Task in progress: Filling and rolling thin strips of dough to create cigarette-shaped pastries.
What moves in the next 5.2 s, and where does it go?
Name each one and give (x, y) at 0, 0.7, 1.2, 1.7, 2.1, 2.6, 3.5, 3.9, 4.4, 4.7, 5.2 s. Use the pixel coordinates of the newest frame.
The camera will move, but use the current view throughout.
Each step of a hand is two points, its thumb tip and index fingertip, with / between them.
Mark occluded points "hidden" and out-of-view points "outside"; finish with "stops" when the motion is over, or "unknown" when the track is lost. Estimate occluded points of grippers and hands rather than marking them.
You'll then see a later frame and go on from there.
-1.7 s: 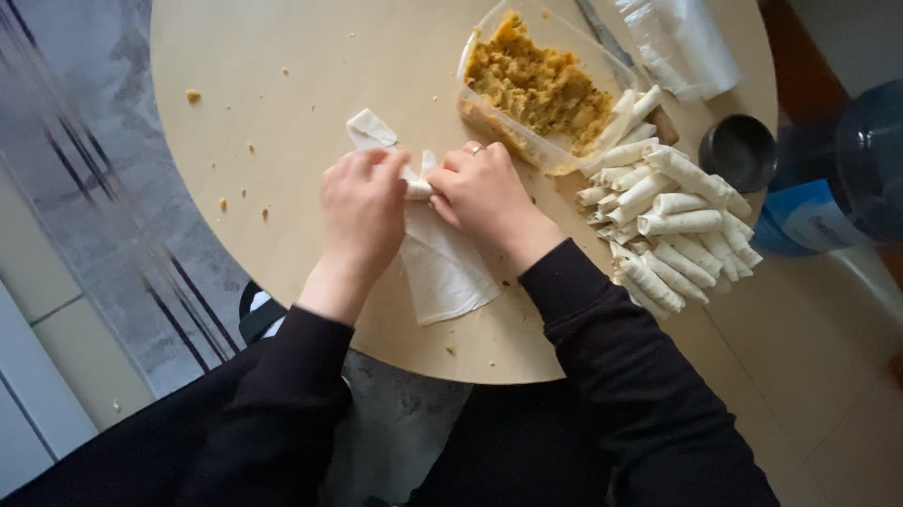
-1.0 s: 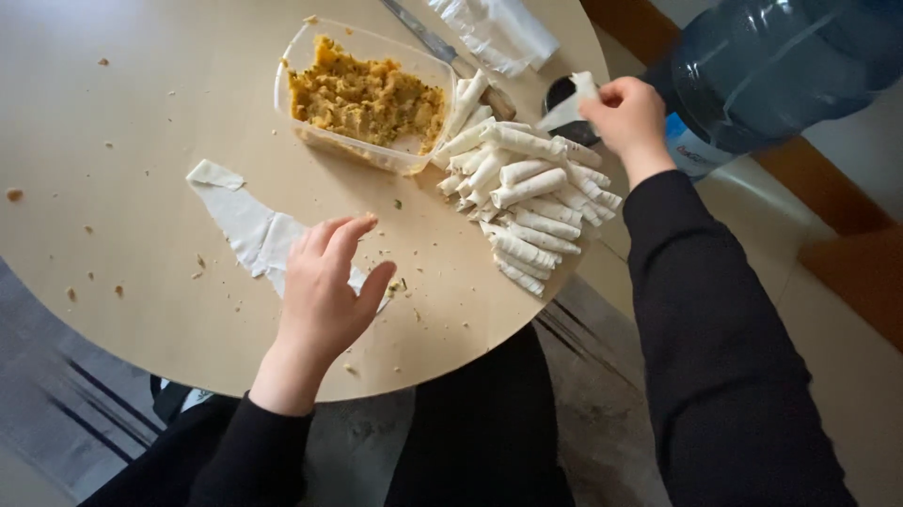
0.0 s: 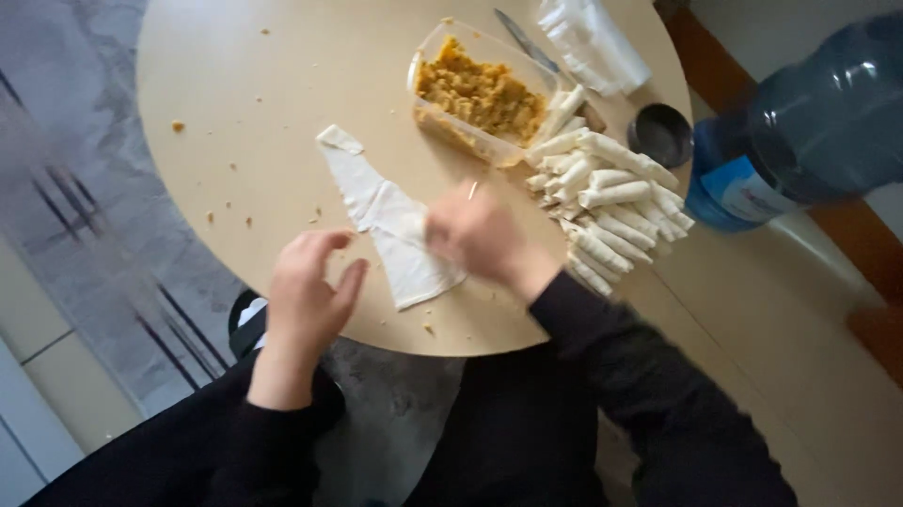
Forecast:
rolled white pastry: (415, 225) (410, 274) (395, 249) (419, 258) (417, 250) (476, 227) (609, 175) stops
left hand: (362, 263)/(349, 238) (406, 289)/(398, 272) (372, 255)/(376, 239) (362, 258)/(365, 233) (376, 264)/(377, 240) (372, 260)/(371, 235) (374, 255)/(356, 227) (370, 255)/(354, 228) (369, 252)/(356, 228) (403, 272)/(399, 259) (414, 293)/(396, 242)
right hand: (431, 233)/(438, 235) (429, 279)/(423, 267) (417, 249)/(412, 239) (457, 235)/(458, 228) (421, 271)/(415, 245) (610, 177)/(605, 160) (454, 125)/(441, 112) (454, 113)/(465, 105) (422, 277)/(407, 268) (460, 217)/(445, 208) (489, 152)/(480, 119)

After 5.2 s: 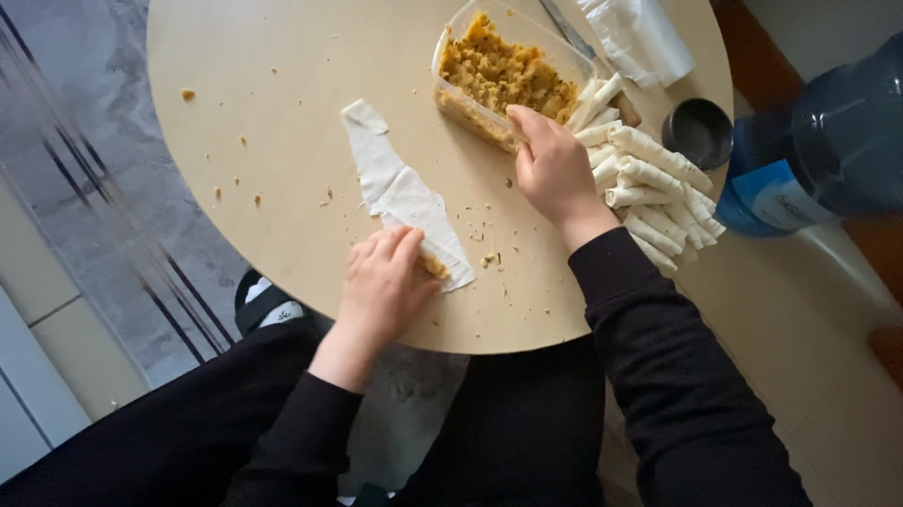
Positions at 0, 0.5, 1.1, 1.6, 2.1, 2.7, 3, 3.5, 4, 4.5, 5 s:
triangular dough strip: (404, 204) (384, 204) (386, 206) (385, 209) (385, 206) (382, 202) (383, 200) (386, 203) (390, 199) (390, 198) (386, 192)
small portion of orange filling: (433, 265) (397, 269) (397, 267) (399, 269) (405, 269) hidden hidden hidden hidden hidden hidden
left hand: (432, 285)/(419, 232) (384, 276)/(393, 250) (387, 286)/(397, 274) (367, 290)/(381, 260) (396, 302)/(397, 278) (375, 267)/(379, 259) (365, 271)/(377, 259) (376, 268)/(382, 266) (387, 263)/(391, 256) (398, 259)/(396, 258) (394, 248)/(397, 245)
right hand: (521, 145)/(514, 110) (445, 247)/(438, 234) (406, 280)/(400, 271) (433, 289)/(410, 262) (420, 294)/(425, 291) (417, 264)/(411, 256) (429, 264)/(417, 251) (425, 266)/(436, 259) (414, 273)/(411, 259) (418, 250)/(418, 242) (415, 246)/(417, 242)

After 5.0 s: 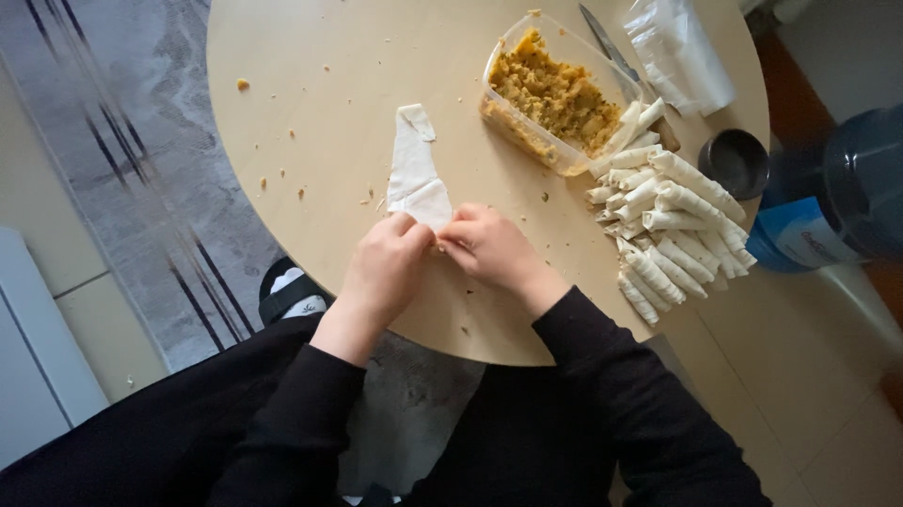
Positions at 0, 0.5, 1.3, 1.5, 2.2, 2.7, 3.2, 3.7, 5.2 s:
triangular dough strip: (419, 190) (420, 197) (427, 199) (426, 197) (423, 213) (420, 214) (429, 224) (434, 255) (439, 248)
left hand: (422, 246)/(425, 243) (425, 250)/(425, 247) (420, 245)/(425, 240) (417, 245)/(425, 241) (429, 262)/(423, 259) (410, 252)/(417, 244) (424, 264)/(427, 256) (424, 278)/(429, 271) (427, 286)/(428, 280)
right hand: (442, 245)/(444, 242) (464, 255)/(460, 232) (457, 245)/(457, 227) (449, 253)/(449, 235) (441, 255)/(450, 247) (439, 247)/(434, 239) (440, 253)/(439, 246) (443, 227)/(448, 217) (449, 279)/(447, 273)

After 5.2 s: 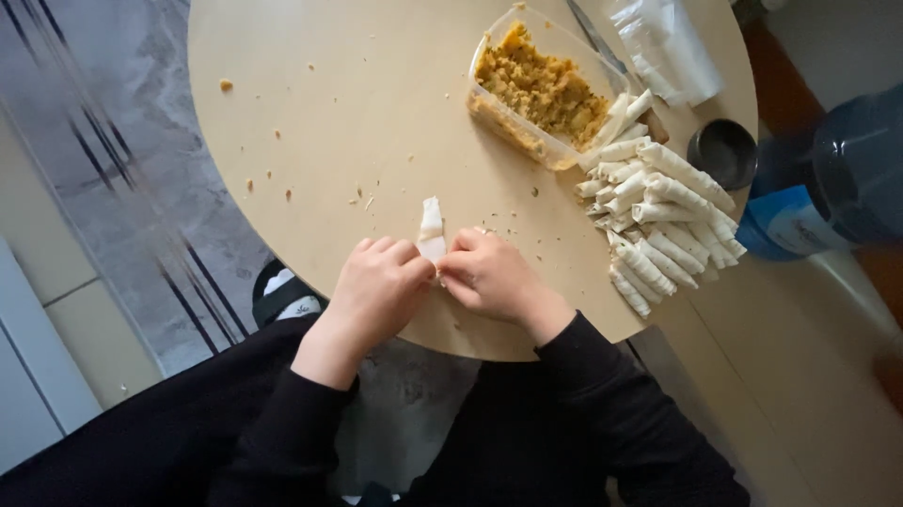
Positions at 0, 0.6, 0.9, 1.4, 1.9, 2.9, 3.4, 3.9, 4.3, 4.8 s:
triangular dough strip: (433, 246) (431, 248) (431, 243) (646, 151) (738, 159) (436, 259) (438, 254) (442, 214) (441, 218) (439, 223)
clear plastic container of filling: (545, 89) (545, 89) (545, 89) (545, 89) (545, 89) (545, 89) (545, 89) (545, 89) (551, 93) (546, 111)
left hand: (422, 284)/(422, 279) (419, 271)/(416, 259) (411, 256)/(418, 241) (440, 263)/(439, 226) (431, 266)/(430, 230) (424, 289)/(424, 279) (410, 267)/(425, 249) (423, 238)/(417, 188) (482, 173)/(494, 106) (437, 180)/(467, 151)
right hand: (443, 277)/(442, 271) (444, 258)/(437, 248) (436, 255)/(434, 244) (653, 158)/(662, 146) (733, 173)/(745, 177) (444, 283)/(439, 271) (452, 265)/(449, 253) (481, 211)/(468, 190) (563, 182)/(575, 125) (536, 199)/(518, 174)

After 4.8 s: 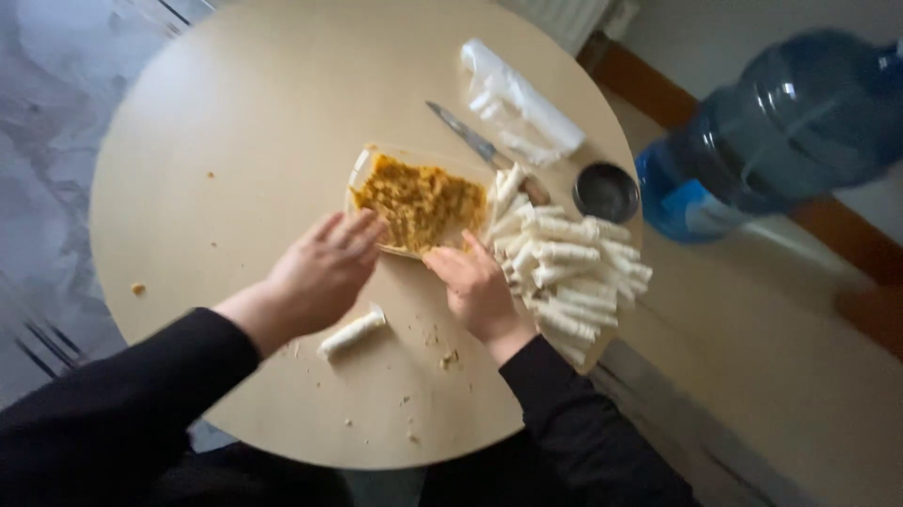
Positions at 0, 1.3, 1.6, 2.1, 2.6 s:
clear plastic container of filling: (420, 204) (412, 222) (400, 238) (396, 229) (396, 229)
left hand: (352, 279)/(376, 244) (357, 231)/(368, 202) (340, 226)/(342, 200) (340, 226)/(349, 211) (334, 227)/(347, 212)
right hand: (451, 271)/(427, 253) (392, 219)/(383, 208) (437, 267)/(389, 243) (424, 272)/(413, 233) (425, 230)/(409, 216)

